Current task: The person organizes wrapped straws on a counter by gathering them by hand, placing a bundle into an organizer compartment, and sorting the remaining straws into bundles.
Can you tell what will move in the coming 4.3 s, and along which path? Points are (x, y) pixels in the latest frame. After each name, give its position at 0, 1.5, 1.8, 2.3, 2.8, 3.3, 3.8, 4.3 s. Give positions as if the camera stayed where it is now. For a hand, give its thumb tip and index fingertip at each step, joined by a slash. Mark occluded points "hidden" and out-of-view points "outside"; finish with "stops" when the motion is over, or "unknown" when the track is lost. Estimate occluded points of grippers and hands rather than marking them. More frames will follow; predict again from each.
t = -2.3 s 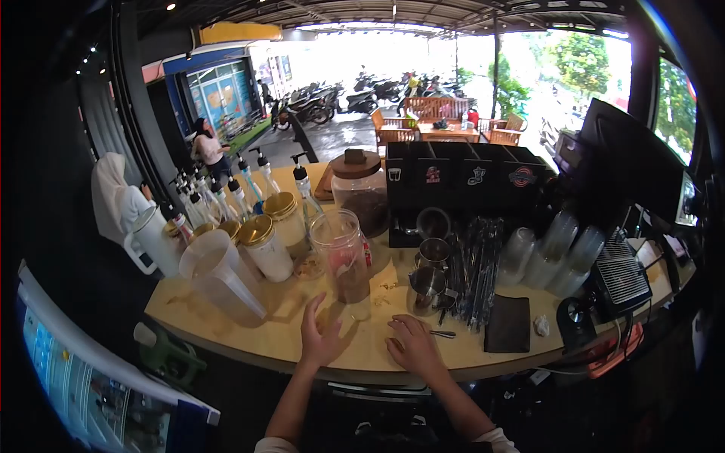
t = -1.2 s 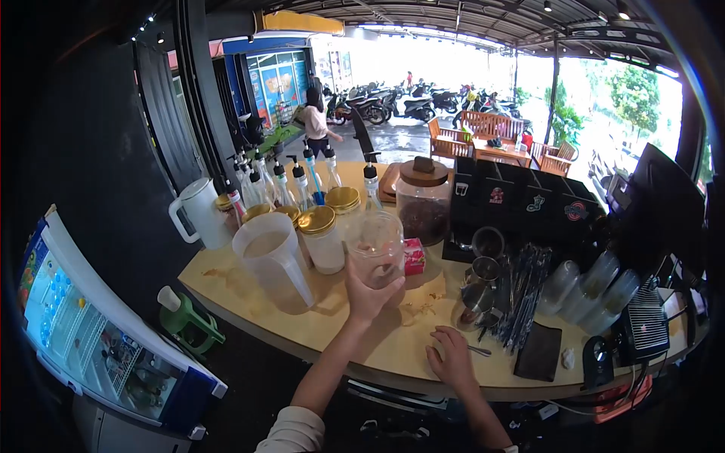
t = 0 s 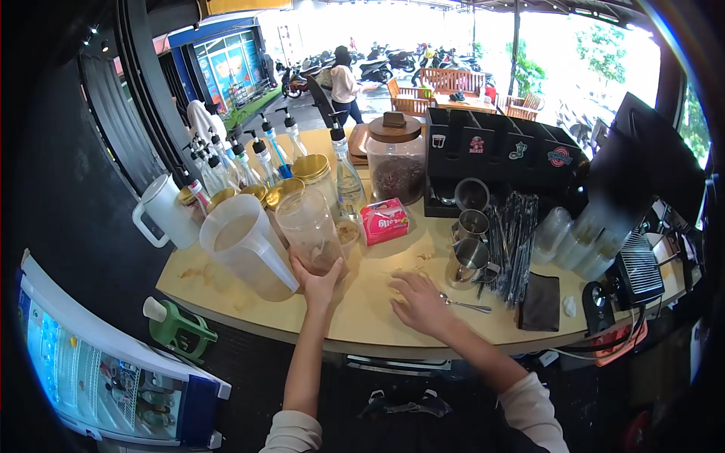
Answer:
tall clear plastic jar: (310, 232) (329, 239) (333, 245) (314, 227) stops
translucent jar lid: hidden (324, 203) (326, 214) (309, 200) stops
steel milk pitcher: (468, 263) (468, 263) (468, 263) (468, 263) (471, 260) (453, 258) (400, 247) (380, 256)
steel coffee filter cup: (471, 226) (471, 226) (471, 226) (471, 226) (471, 226) (471, 226) (470, 227) (449, 237)
left hand: (339, 262)/(292, 247) (355, 268)/(313, 245) (354, 269)/(315, 243) (350, 265)/(306, 243) (474, 278)/(453, 230) (470, 273)/(443, 222) (421, 261)/(385, 210) (403, 269)/(365, 220)
right hand: (398, 301)/(396, 283) (317, 204)/(321, 182) (295, 225)/(311, 190) (316, 249)/(325, 203) (502, 262)/(504, 246) (504, 262)/(503, 252) (487, 241)/(488, 234) (466, 248)/(467, 244)

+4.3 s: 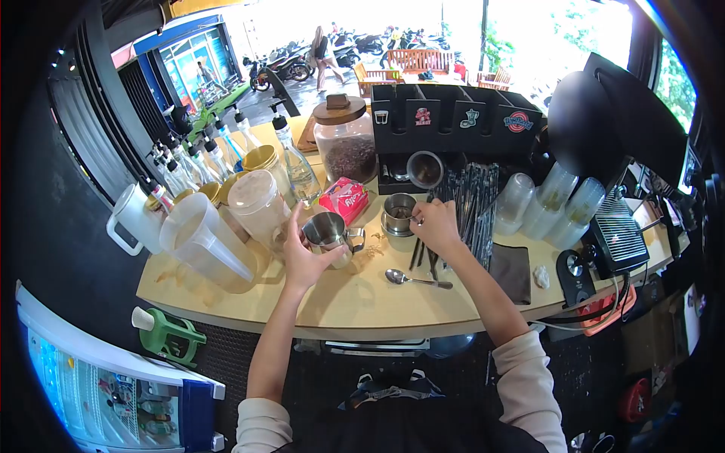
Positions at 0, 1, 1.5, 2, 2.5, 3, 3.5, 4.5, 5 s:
steel coffee filter cup: (400, 213) (366, 223) stops
bundle of wrapped black straws: (462, 204) (462, 204) (462, 204) (471, 208) (470, 205) (452, 194) (453, 180) (448, 179) (412, 172)
left hand: (345, 249)/(304, 203) (336, 259)/(300, 231) (435, 234)/(409, 211) (454, 222)/(437, 213) (465, 218)/(457, 219) (456, 206)/(434, 188) (450, 200)/(441, 174) (455, 187)/(448, 186) (427, 170)/(414, 171)
right hand: (417, 223)/(418, 219) (414, 253)/(415, 240) (472, 244)/(476, 232) (466, 238)/(468, 228) (470, 239)/(472, 230) (473, 237)/(478, 225) (458, 253)/(458, 238) (468, 246)/(472, 228) (461, 243)/(462, 226)

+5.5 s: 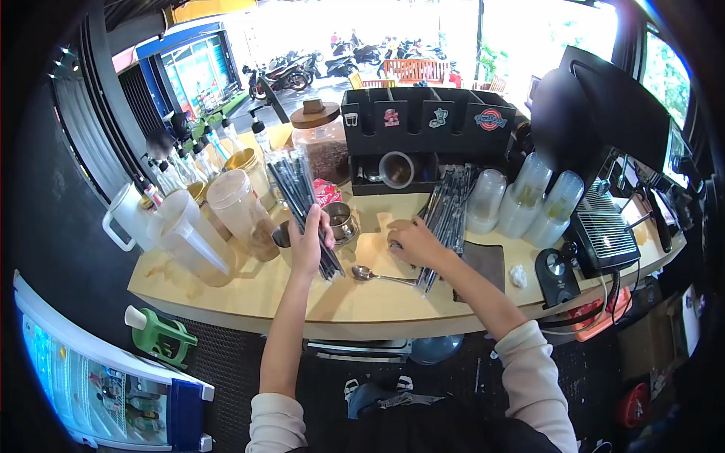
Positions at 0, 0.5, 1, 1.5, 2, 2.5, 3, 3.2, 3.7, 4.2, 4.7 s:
metal spoon: (383, 277) (383, 277) (383, 277) (383, 277) (381, 277) (376, 239) (369, 237) (367, 236) (360, 233) stops
bundle of wrapped black straws: (306, 212) (349, 188) (368, 199) (364, 190) (301, 185) (245, 198) (228, 207) (236, 207) (294, 197) (356, 210) (383, 227)
left hand: (316, 207)/(321, 216) (355, 192)/(371, 190) (369, 205)/(379, 202) (374, 191)/(384, 191) (313, 176)/(321, 170) (257, 191)/(268, 179) (243, 202)/(254, 189) (250, 201)/(262, 188) (311, 194)/(322, 184) (368, 207)/(376, 201) (393, 222)/(398, 218)
right hand: (392, 248)/(391, 238) (360, 241)/(370, 214) (376, 224)/(376, 212) (372, 219)/(374, 202) (391, 278)/(394, 276) (383, 254)/(385, 245) (353, 234)/(356, 224) (350, 235)/(353, 225) (382, 254)/(385, 243) (415, 270)/(419, 256) (417, 247)/(417, 234)

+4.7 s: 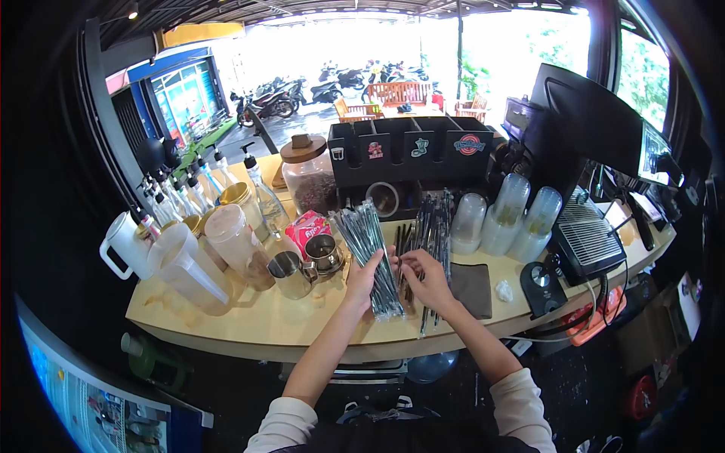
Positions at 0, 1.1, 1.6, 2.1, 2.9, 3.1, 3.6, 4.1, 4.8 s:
bundle of wrapped black straws: (372, 256) (376, 251) (371, 236) (371, 228) (396, 247) (393, 248) (384, 244) (389, 244) (395, 252)
left hand: (380, 250)/(385, 247) (394, 260)/(393, 255) (380, 239)/(384, 240) (389, 236)/(390, 239) (424, 256)/(420, 253) (422, 257)/(416, 253) (408, 249)/(407, 248) (404, 241)/(409, 238) (411, 255)/(418, 259)
right hand: (404, 272)/(404, 260) (401, 271)/(405, 277) (403, 244)/(403, 250) (430, 232)/(423, 242) (453, 250)/(447, 267) (453, 245)/(440, 251) (457, 230)/(455, 231) (425, 291)/(416, 275) (446, 232)/(442, 239)

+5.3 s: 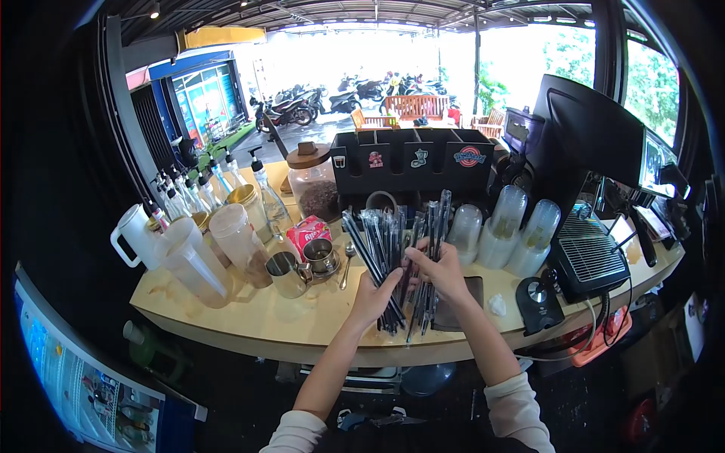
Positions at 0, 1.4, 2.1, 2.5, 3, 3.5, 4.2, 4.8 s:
bundle of wrapped black straws: (385, 260) (382, 253) (398, 263) (404, 264) (410, 266) (410, 264) (405, 264) (361, 256)
left hand: (400, 268)/(406, 262) (396, 256)/(404, 253) (409, 272)/(411, 270) (408, 270)/(413, 265) (410, 273)/(411, 263) (413, 273)/(413, 263) (400, 273)/(407, 267) (357, 265)/(364, 261)
right hand: (411, 247)/(416, 251) (410, 297)/(400, 281) (408, 256)/(413, 252) (419, 251)/(424, 250) (418, 252)/(421, 255) (417, 250)/(422, 253) (402, 252)/(407, 250) (359, 244)/(370, 248)

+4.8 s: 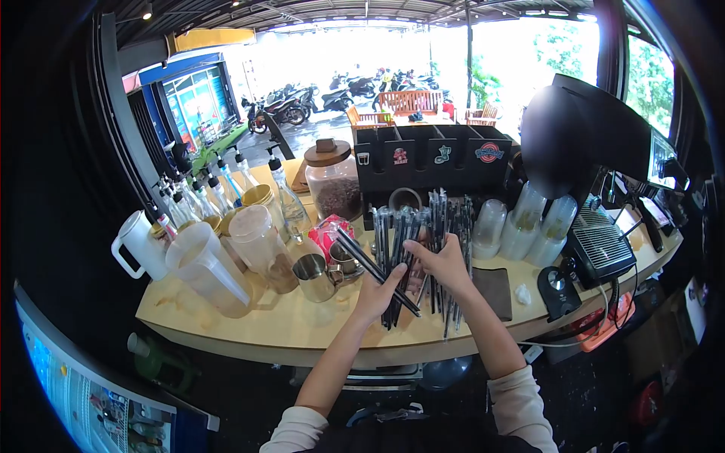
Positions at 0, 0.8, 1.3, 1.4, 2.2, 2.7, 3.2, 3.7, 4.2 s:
bundle of wrapped black straws: (408, 255) (373, 241) (397, 231) (407, 231) (402, 237) (408, 235) stops
left hand: (403, 264)/(407, 260) (361, 255)/(374, 261) (360, 246)/(373, 246) (362, 245)/(375, 244) (383, 249)/(398, 249) (385, 250)/(402, 266) (383, 249)/(402, 261) (404, 260)/(408, 253) (421, 273)/(415, 249)
right hand: (409, 243)/(417, 246) (358, 231)/(369, 234) (383, 211)/(381, 225) (395, 206)/(393, 222) (387, 224)/(392, 229) (388, 229)/(397, 228) (391, 233)/(399, 239) (384, 234)/(394, 230) (380, 239)/(394, 234)

